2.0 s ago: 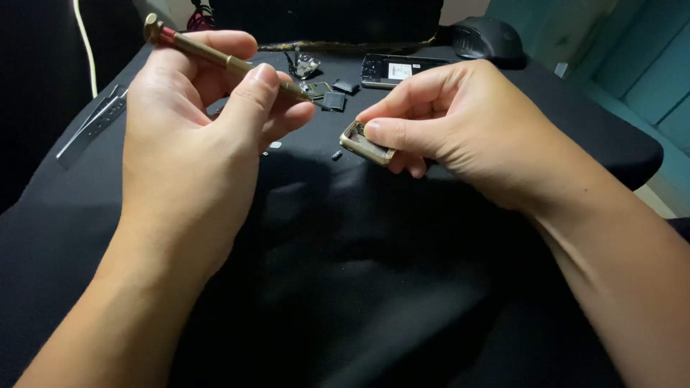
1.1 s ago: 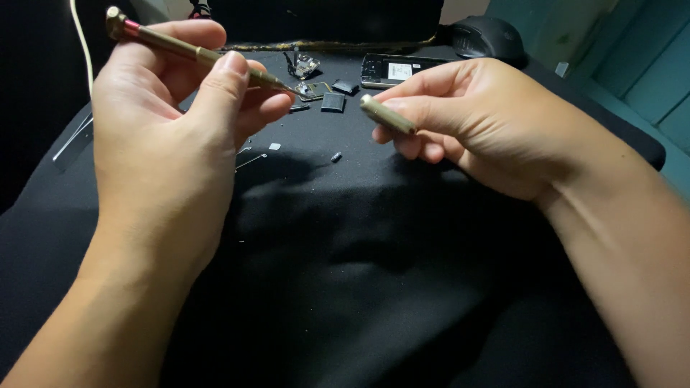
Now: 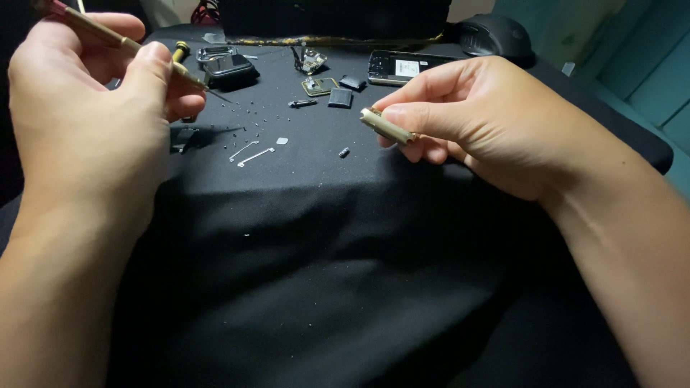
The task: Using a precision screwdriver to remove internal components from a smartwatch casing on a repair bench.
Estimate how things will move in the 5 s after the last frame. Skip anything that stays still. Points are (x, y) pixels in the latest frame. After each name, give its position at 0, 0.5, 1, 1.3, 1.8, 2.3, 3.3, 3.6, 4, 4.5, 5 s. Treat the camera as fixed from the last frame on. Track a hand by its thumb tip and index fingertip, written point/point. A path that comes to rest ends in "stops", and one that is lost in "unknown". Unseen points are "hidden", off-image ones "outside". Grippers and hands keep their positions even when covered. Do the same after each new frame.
brass precision screwdriver with red band: (127, 45) (165, 55) (143, 48) (141, 47) (173, 54) (167, 56) (172, 57) (182, 57) (214, 75) (214, 77) (213, 67)
left hand: (157, 46)/(139, 29) (196, 63)/(171, 42) (170, 56)/(142, 32) (171, 52)/(135, 30) (205, 66)/(178, 45) (192, 64)/(168, 46) (200, 67)/(175, 47) (215, 52)/(191, 49) (253, 72)/(228, 75) (251, 73)/(227, 77) (244, 67)/(224, 61)

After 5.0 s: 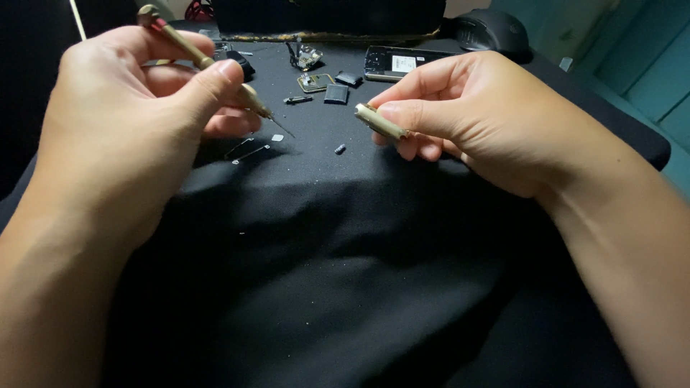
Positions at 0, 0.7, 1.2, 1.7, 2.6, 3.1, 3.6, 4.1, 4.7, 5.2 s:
brass precision screwdriver with red band: (207, 65) (221, 76) (183, 27) (218, 46) (121, 35) (129, 39) (206, 23) (291, 23) (304, 41) (310, 45)
left hand: (239, 64)/(219, 58) (247, 81)/(233, 61) (214, 30)/(196, 10) outside/(213, 30) (141, 40)/(110, 17) (150, 43)/(116, 24) outside (310, 8)/outside (324, 32)/outside (330, 38)/outside

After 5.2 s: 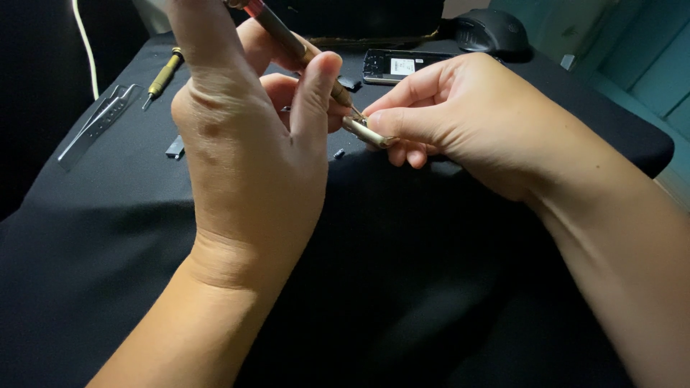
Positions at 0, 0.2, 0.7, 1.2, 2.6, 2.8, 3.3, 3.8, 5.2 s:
brass precision screwdriver with red band: (303, 55) (307, 57) (272, 47) (288, 58) (284, 52) (289, 57) (298, 60) (305, 64) (279, 58)
left hand: (322, 47)/outside (325, 49)/outside (290, 32)/outside (314, 43)/(242, 0) (298, 36)/outside (307, 46)/outside (316, 48)/outside (332, 56)/outside (301, 43)/(233, 2)

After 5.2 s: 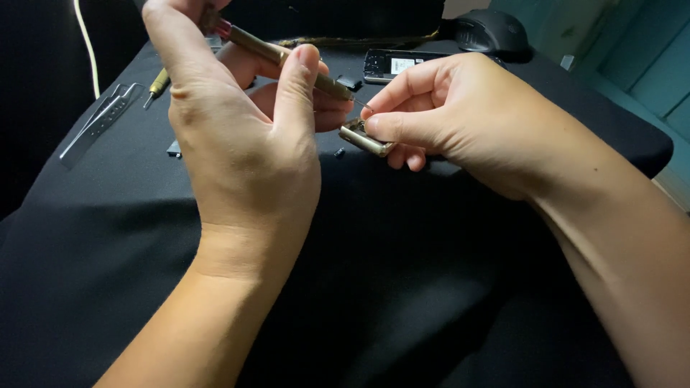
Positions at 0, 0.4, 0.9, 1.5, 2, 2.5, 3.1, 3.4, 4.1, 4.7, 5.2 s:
brass precision screwdriver with red band: (281, 57) (284, 60) (279, 60) (277, 60) (299, 61) (304, 65) (312, 64) (311, 74) (304, 81) (302, 92) (294, 92)
left hand: (303, 42)/(237, 1) (305, 45)/(238, 0) (299, 48)/(236, 7) (290, 47)/outside (317, 52)/outside (326, 59)/outside (340, 60)/outside (336, 69)/(306, 37) (338, 53)/(347, 60) (327, 80)/(336, 66) (327, 77)/(322, 75)

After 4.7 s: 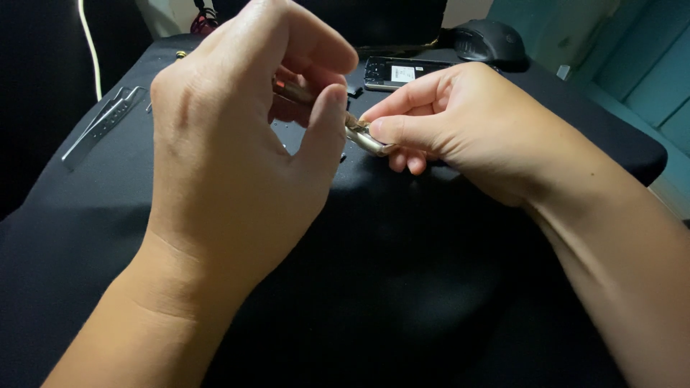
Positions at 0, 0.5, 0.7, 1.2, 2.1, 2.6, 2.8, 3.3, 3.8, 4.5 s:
brass precision screwdriver with red band: (304, 97) (297, 97) (298, 97) (275, 78) (286, 77) (273, 84) stops
left hand: (329, 86)/(338, 72) (330, 83)/(325, 80) (330, 90)/(327, 82) (310, 71)/(295, 44) (311, 49)/(276, 20) (285, 48)/(240, 37) (289, 51)/(246, 38) (287, 51)/(245, 38) (290, 56)/(248, 42) (286, 55)/(240, 38)
right hand: (372, 133)/(359, 131) (371, 132)/(361, 129) (373, 134)/(357, 132) (370, 136)/(357, 131) (370, 138)/(353, 138) (366, 140)/(361, 134) stops

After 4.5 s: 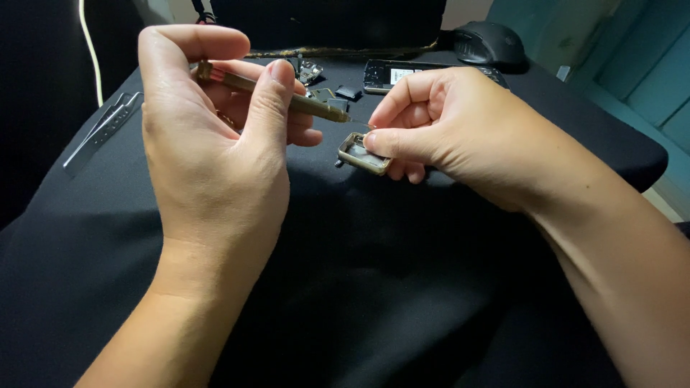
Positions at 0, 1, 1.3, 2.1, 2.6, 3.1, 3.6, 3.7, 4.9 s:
brass precision screwdriver with red band: (272, 94) (223, 95) (335, 182) (356, 192) (310, 97) (232, 72) (238, 57) (252, 46) (318, 59)
gold smartwatch casing: (364, 155) (373, 126) (369, 120) (387, 129) (400, 116) (403, 119) (398, 125) (393, 135) (395, 143)
left hand: (286, 62)/(240, 45) (180, 27)/(177, 35) (347, 101)/(357, 96) (384, 121)/(379, 115) (293, 66)/(291, 76) (251, 55)/(216, 23) (244, 39)/(226, 28) (234, 14)/(201, 7) (356, 36)/(291, 3)
right hand: (363, 147)/(370, 138) (371, 129)/(354, 124) (372, 117)/(351, 124) (373, 126)/(400, 149) (392, 102)/(383, 122) (399, 110)/(386, 121) (388, 117)/(375, 136) (379, 128)/(371, 149) (377, 133)/(363, 152)

